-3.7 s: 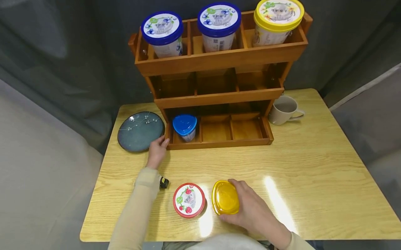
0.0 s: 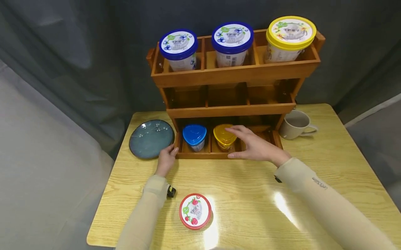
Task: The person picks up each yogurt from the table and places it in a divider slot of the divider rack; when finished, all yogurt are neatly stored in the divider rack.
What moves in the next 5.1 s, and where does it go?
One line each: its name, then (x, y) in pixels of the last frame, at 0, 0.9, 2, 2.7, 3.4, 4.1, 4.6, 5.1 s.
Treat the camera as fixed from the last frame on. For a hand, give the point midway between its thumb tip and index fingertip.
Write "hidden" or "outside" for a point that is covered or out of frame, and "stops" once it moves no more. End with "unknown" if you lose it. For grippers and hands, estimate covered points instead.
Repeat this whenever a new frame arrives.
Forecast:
strawberry yogurt cup with red rim: (195, 212) (194, 211) (200, 199) (227, 160) (257, 140) (262, 135) (258, 138) (260, 138)
right hand: (231, 143) (201, 207) (206, 197) (232, 159) (261, 138) (267, 133) (263, 137) (266, 136)

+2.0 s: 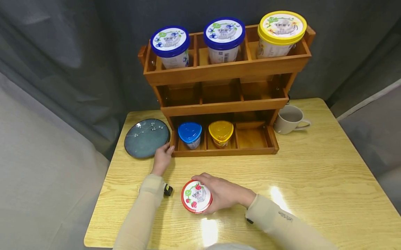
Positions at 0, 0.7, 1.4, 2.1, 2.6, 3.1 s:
strawberry yogurt cup with red rim: (197, 197) (222, 156) (251, 136) (256, 131) (252, 134) (255, 134)
right hand: (203, 194) (227, 155) (256, 134) (261, 128) (258, 133) (261, 132)

